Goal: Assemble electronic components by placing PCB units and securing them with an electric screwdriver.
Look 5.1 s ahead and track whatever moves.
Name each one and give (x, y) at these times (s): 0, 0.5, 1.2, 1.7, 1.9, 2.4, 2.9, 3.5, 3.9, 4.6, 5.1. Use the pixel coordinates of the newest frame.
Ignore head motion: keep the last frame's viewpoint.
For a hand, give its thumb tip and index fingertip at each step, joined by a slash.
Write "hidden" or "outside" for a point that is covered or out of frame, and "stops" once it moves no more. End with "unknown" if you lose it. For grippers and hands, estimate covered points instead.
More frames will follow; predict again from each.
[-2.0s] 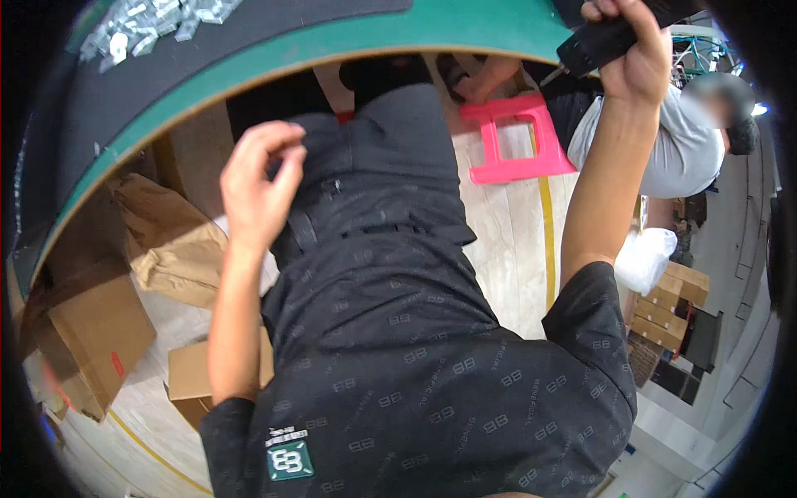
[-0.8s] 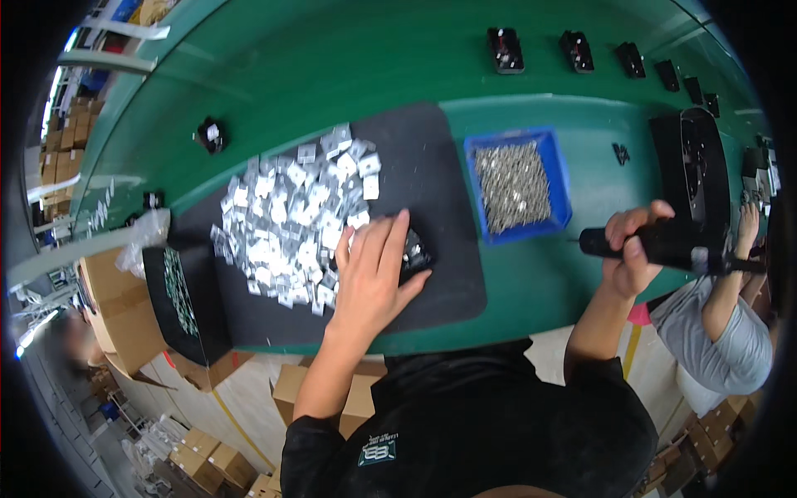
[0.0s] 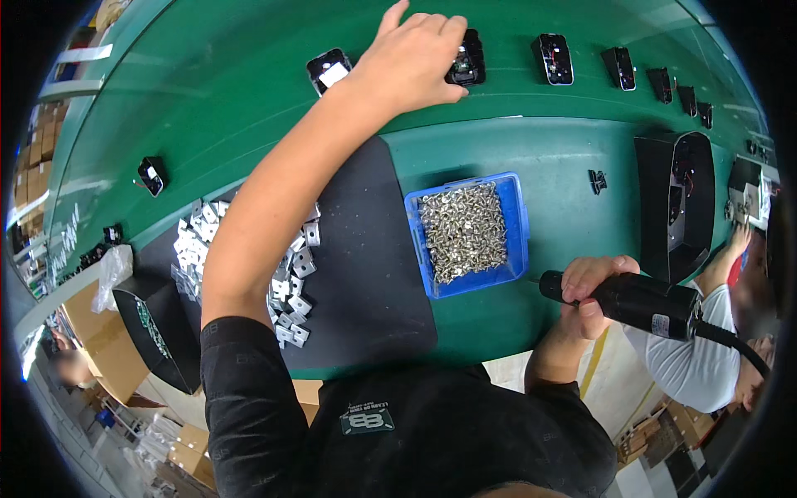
black electric screwdriver: (629, 300) (626, 368) (626, 310) (614, 339) (612, 331) (631, 336) (604, 298) (638, 350) (641, 356) (621, 377) (564, 426)
black plastic PCB housing: (466, 59) (375, 286) (377, 286) (377, 286) (377, 286) (375, 283) (357, 291) (359, 311) stops
silver metal bracket: hidden hidden (298, 245) (338, 284) (355, 292) (355, 286) (356, 281) hidden hidden hidden hidden
left hand: (459, 89)/(461, 14) (374, 321)/(363, 267) (302, 251)/(292, 240) (336, 294)/(328, 284) (353, 299)/(344, 288) (368, 284)/(358, 278) (348, 284)/(349, 262) (467, 288)/(464, 269) (473, 277)/(475, 266) (464, 299)/(467, 290) (435, 325)/(437, 314)
right hand: (582, 309)/(621, 257) (634, 403)/(681, 360) (592, 296)/(644, 249) (596, 338)/(651, 284) (597, 331)/(649, 275) (583, 328)/(634, 282) (532, 316)/(586, 265) (625, 358)/(671, 280) (635, 365)/(687, 290) (635, 410)/(689, 335) (572, 461)/(645, 429)

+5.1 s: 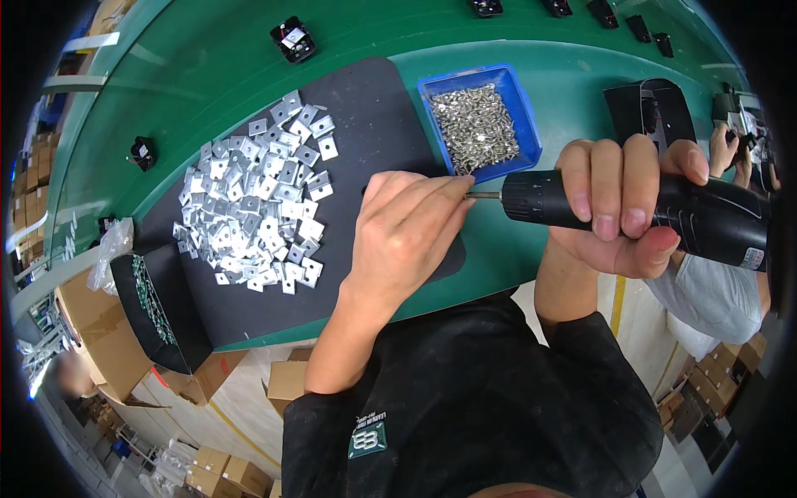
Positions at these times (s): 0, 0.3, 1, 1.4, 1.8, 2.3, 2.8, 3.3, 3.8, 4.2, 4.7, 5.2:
black electric screwdriver: (641, 209) (568, 198) (477, 196) (476, 204) (588, 212) (634, 131) (592, 118) (614, 119) (639, 176) (632, 194) (671, 212) (673, 209)
black plastic PCB housing: (380, 196) (380, 196) (391, 199) (392, 198) (394, 194) (361, 27) (349, 29) stops
black plastic PCB housing: (486, 5) (486, 5) (486, 5) (486, 5) (486, 5) (486, 5) (448, 5) (354, 142) (376, 201) stops
silver metal bracket: hidden (390, 194) (391, 191) (392, 189) (393, 187) (362, 23) (347, 26) stops
left hand: (462, 207)/(465, 181) (402, 247)/(371, 166) (413, 228)/(392, 164) (415, 223)/(391, 163) (405, 221)/(386, 160) (367, 49)/outside (456, 27)/(445, 1) (370, 175)/(349, 158) (444, 237)/(426, 196) (467, 216)/(460, 197) (489, 161)/(491, 142) (492, 150)/(491, 126)
right hand: (670, 261)/(711, 156) (555, 225)/(612, 116) (418, 208)/(465, 143) (409, 216)/(452, 172) (578, 251)/(654, 140) (581, 123)/(603, 83) (540, 120)/(567, 78) (557, 112)/(580, 77) (679, 182)/(685, 122) (687, 222)/(694, 139) (717, 227)/(731, 186) (720, 224)/(732, 183)

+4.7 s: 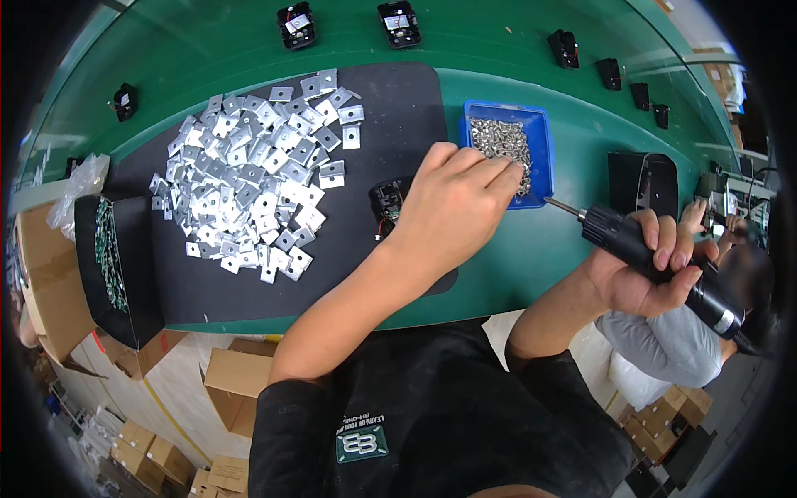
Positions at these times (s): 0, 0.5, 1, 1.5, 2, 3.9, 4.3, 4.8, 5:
black electric screwdriver: (660, 265) (662, 263) (630, 293) (609, 296) (594, 276) (537, 224) (518, 218) (484, 214) (517, 227)
silver metal bracket: hidden hidden hidden hidden hidden (397, 198) (400, 197) (354, 219) (334, 230)
left hand: (505, 191)/(512, 173) (509, 181)/(514, 159) (476, 267)/(473, 243) (460, 270)/(457, 247) (327, 227)/(316, 208) (398, 241)/(382, 172) (401, 240)/(392, 172) (406, 237)/(398, 170) (402, 257)/(388, 190)
right hand: (698, 282)/(714, 252) (701, 280)/(715, 250) (682, 346)/(712, 288) (654, 346)/(695, 284) (637, 329)/(680, 256) (517, 239)/(578, 161) (498, 227)/(558, 164) (453, 228)/(507, 185) (536, 281)/(596, 167)

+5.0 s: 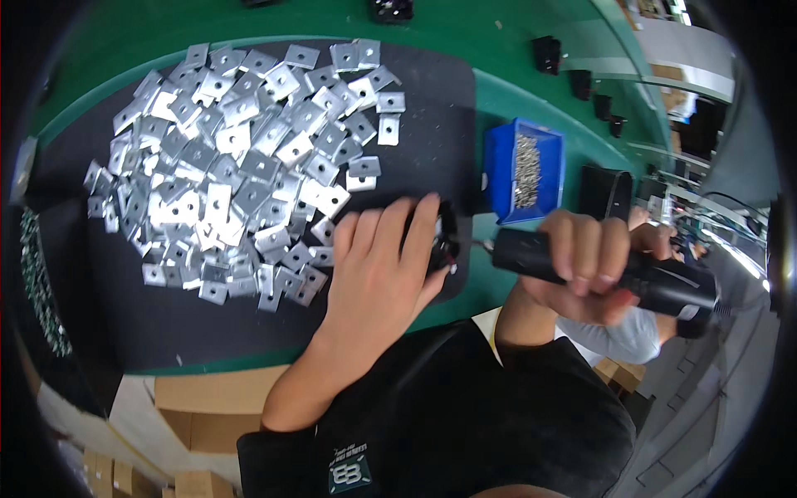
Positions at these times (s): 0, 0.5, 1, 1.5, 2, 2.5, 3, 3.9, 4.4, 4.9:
black electric screwdriver: (610, 271) (612, 259) (617, 294) (611, 273) (621, 265) (617, 227) (623, 231) (615, 232) (615, 233) (630, 255)
black plastic PCB housing: (436, 237) (334, 300) (529, 122) (494, 26) (495, 20) (495, 20) (495, 20) hidden hidden hidden
black plastic PCB housing: (547, 55) (547, 55) (547, 55) (547, 55) (554, 60) (441, 238) stops
silver metal bracket: (380, 249) (324, 294) (519, 106) (486, 22) (497, 25) (516, 29) (516, 29) hidden hidden hidden
silver metal bracket: hidden hidden hidden hidden hidden hidden (361, 172) (407, 211) (449, 244) hidden
left hand: (431, 270)/(436, 203) (337, 335)/(301, 260) (484, 153)/(526, 62) (473, 35)/outside (545, 74)/(554, 37) (432, 273)/(455, 202) (356, 196)/(366, 171) (389, 220)/(391, 206) (434, 253)/(432, 242) (419, 235)/(434, 196)
right hand: (626, 313)/(672, 246) (580, 297)/(588, 227) (599, 308)/(618, 277) (578, 291)/(604, 251) (603, 282)/(617, 244) (623, 224)/(638, 205) (648, 235)/(659, 214) (633, 228)/(647, 204) (641, 240)/(652, 214) (665, 279)/(678, 245)

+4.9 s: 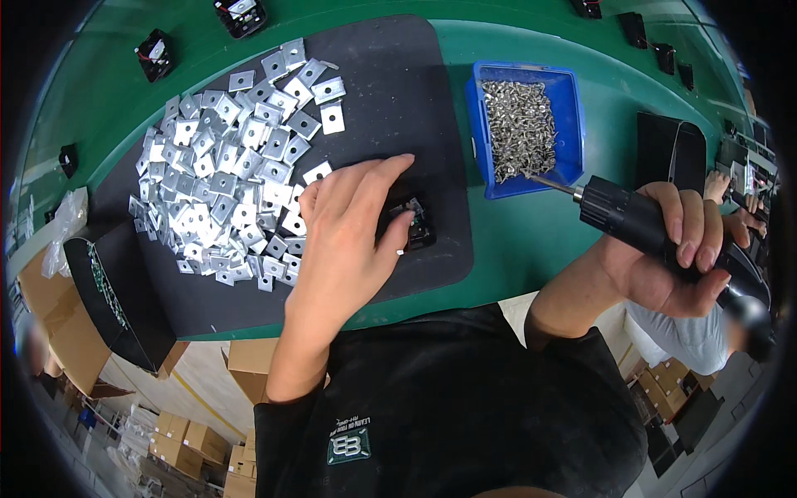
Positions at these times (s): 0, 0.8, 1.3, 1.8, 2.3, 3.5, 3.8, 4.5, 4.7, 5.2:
black electric screwdriver: (675, 247) (660, 287) (647, 293) (620, 293) (552, 288) (517, 289) (551, 265) (669, 194) (679, 215) (678, 216)
black plastic PCB housing: (410, 222) hidden hidden hidden (407, 221) (410, 211) (410, 211) outside outside outside
black plastic PCB housing: (587, 6) (587, 6) (587, 6) (587, 6) (587, 6) (587, 6) (587, 6) (587, 6) (587, 6) outside
left hand: (393, 215)/(396, 173) (476, 238)/(481, 218) (458, 242)/(461, 223) (435, 245)/(439, 217) (418, 255)/(410, 173) (423, 245)/(417, 171) (423, 241)/(418, 169) (440, 5)/outside outside (550, 2)/outside
right hand: (721, 295)/(746, 240) (704, 360)/(740, 295) (684, 375)/(737, 311) (651, 400)/(730, 320) (558, 349)/(635, 257) (498, 336)/(560, 298) (518, 294)/(577, 245) (670, 194)/(697, 147) (690, 222)/(718, 186) (685, 224)/(709, 174)

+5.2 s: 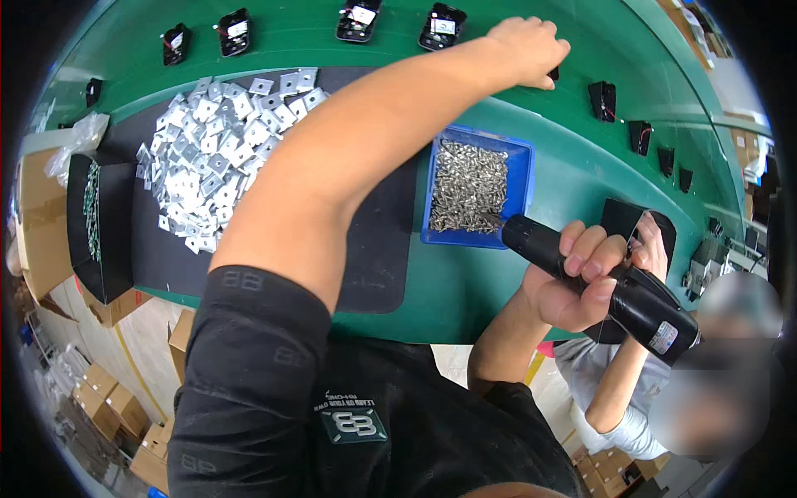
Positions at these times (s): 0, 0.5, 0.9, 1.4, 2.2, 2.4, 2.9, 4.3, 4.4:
black electric screwdriver: (604, 284) (598, 279) (587, 268) (591, 279) (579, 272) (577, 271) (574, 279) (600, 324) (600, 325)
black plastic PCB housing: (548, 68) (393, 149) (366, 221) (366, 221) (366, 221) (366, 221) (366, 217) (355, 205) (355, 205)
silver metal bracket: hidden hidden hidden (311, 202) (365, 227) (370, 218) hidden hidden hidden
left hand: (548, 84)/(551, 52) (395, 183)/(420, 134) (326, 233)/(328, 188) (302, 216)/(300, 199) (353, 237)/(349, 225) (357, 227)/(356, 217) (361, 211)/(368, 186) (462, 235)/(471, 220) (465, 232)/(476, 217)
right hand: (608, 290)/(647, 248) (610, 276)/(642, 243) (617, 302)/(636, 248) (619, 306)/(654, 250) (602, 304)/(646, 251) (600, 307)/(645, 249) (601, 326)/(649, 269) (634, 394)/(675, 346) (633, 395)/(675, 346)

